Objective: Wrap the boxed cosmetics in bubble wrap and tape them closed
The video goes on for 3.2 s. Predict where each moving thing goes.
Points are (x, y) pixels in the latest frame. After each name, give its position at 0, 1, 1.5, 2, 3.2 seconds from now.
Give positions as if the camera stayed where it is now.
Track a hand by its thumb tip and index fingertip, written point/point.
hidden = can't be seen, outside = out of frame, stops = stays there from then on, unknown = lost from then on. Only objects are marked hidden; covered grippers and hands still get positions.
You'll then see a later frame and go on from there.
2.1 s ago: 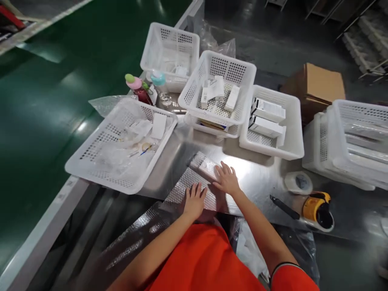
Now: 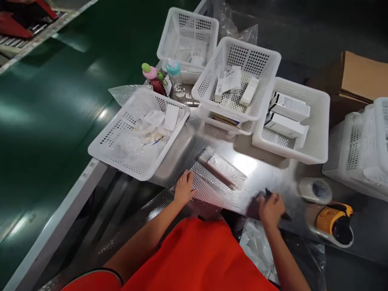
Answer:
white cosmetics box with black stripe: (224, 168) (219, 165) (219, 165) (213, 165) (210, 173)
black utility knife: (277, 205) (293, 196) stops
yellow tape dispenser: (334, 224) (334, 224) (334, 224) (334, 224) (222, 182)
left hand: (195, 187)/(192, 173) (212, 178)/(212, 180) (213, 170)/(216, 172) (210, 165)/(211, 162) (208, 179)/(209, 179)
right hand: (263, 197)/(273, 191) (224, 175)/(223, 168) (222, 176)/(222, 168) (207, 185)/(208, 173) (224, 187)/(224, 193)

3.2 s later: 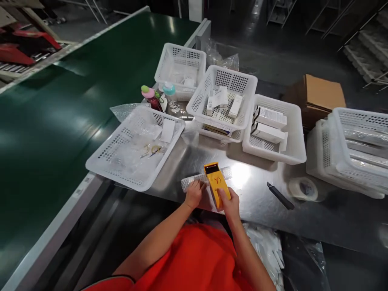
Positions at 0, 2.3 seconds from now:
white cosmetics box with black stripe: (205, 179) (237, 182)
left hand: (203, 185)/(205, 186) (241, 181)/(241, 180)
right hand: (219, 189)/(220, 195) (283, 186)/(274, 179)

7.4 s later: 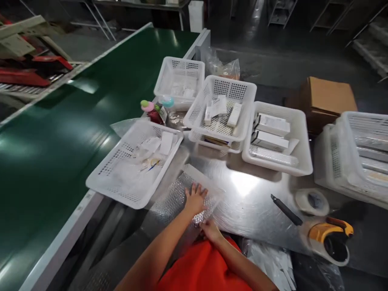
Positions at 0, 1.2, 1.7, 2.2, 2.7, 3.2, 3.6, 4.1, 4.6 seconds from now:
white cosmetics box with black stripe: (270, 141) (276, 166) (249, 177) (214, 177) (213, 184) (206, 190) stops
long bubble wrap sheet: (179, 202) (197, 194) (187, 195) (170, 217) (150, 243) (145, 247) (145, 247) (154, 237) (151, 240)
left hand: (207, 208)/(207, 190) (205, 200)/(214, 182) (209, 196)/(212, 189) unknown
right hand: (197, 221)/(201, 227) (283, 172)/(294, 160) (252, 190)/(258, 179) (222, 178)/(217, 179) (216, 181)/(214, 181) (209, 187)/(210, 182) (205, 194)/(206, 180) (223, 167)/(226, 165) (207, 201)/(200, 195)

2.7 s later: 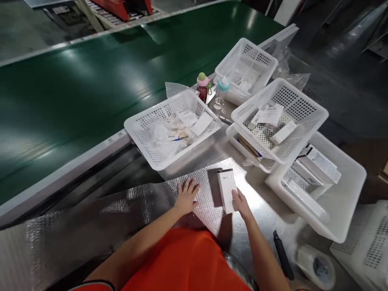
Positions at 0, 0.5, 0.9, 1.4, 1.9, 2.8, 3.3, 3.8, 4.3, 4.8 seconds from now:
white cosmetics box with black stripe: (228, 191) (216, 190) (215, 188) (218, 191) (218, 191) (231, 184) (232, 184) (225, 188) (215, 188) (204, 192)
long bubble wrap sheet: (149, 206) (144, 207) (144, 207) (155, 204) (150, 204) (166, 195) (155, 197) (155, 197) (146, 200) (135, 204)
left hand: (196, 201)/(200, 185) (197, 202)/(200, 184) (197, 201)/(200, 184) (213, 196)/(211, 194) (215, 190)/(212, 194) (221, 187)/(218, 188) (230, 177)/(228, 181) (223, 174)/(220, 179) (205, 183)/(205, 181) (191, 197)/(194, 194)
right hand: (233, 189)/(229, 187) (220, 189)/(221, 184) (213, 193)/(220, 181) (243, 179)/(246, 179) (212, 201)/(208, 192) (228, 188)/(234, 176) (227, 186)/(230, 177) (222, 190)/(231, 177) (211, 193)/(224, 182) (205, 193)/(213, 187)

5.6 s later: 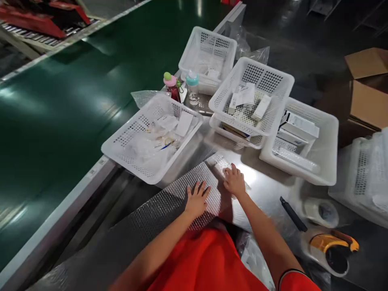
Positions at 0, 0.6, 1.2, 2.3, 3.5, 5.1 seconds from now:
white cosmetics box with black stripe: (227, 174) (232, 178) (232, 178) (232, 178) (230, 174) (213, 185)
long bubble wrap sheet: (167, 210) (192, 193) (174, 206) (184, 198) hidden hidden
black utility knife: (293, 214) (296, 218) (234, 194) (275, 224) (279, 224) (279, 224)
yellow tape dispenser: (332, 250) (332, 250) (332, 250) (332, 250) (332, 250) (221, 199)
left hand: (206, 202)/(211, 188) (207, 195)/(210, 187) (203, 187)/(202, 170) (201, 188)/(200, 175) unknown
right hand: (225, 181)/(225, 171) (291, 213)/(295, 205) (237, 197)/(235, 190) (281, 236)/(280, 226) (228, 184)/(228, 171) (225, 201)/(222, 208)

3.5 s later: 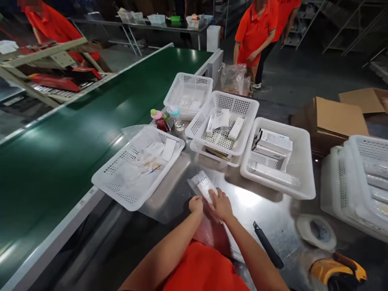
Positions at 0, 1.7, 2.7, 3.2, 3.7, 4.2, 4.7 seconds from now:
white cosmetics box with black stripe: (208, 193) (190, 207) (191, 210) (202, 209) (260, 223) (272, 149) (276, 161)
yellow tape dispenser: (336, 275) (196, 220) (201, 241) (308, 287) (308, 278) stops
right hand: (209, 204)/(209, 191) (197, 224)/(197, 231) (210, 238)/(208, 250) (293, 284)/(299, 290) (257, 219)/(258, 203) (271, 159)/(277, 147) (273, 167)/(272, 157)

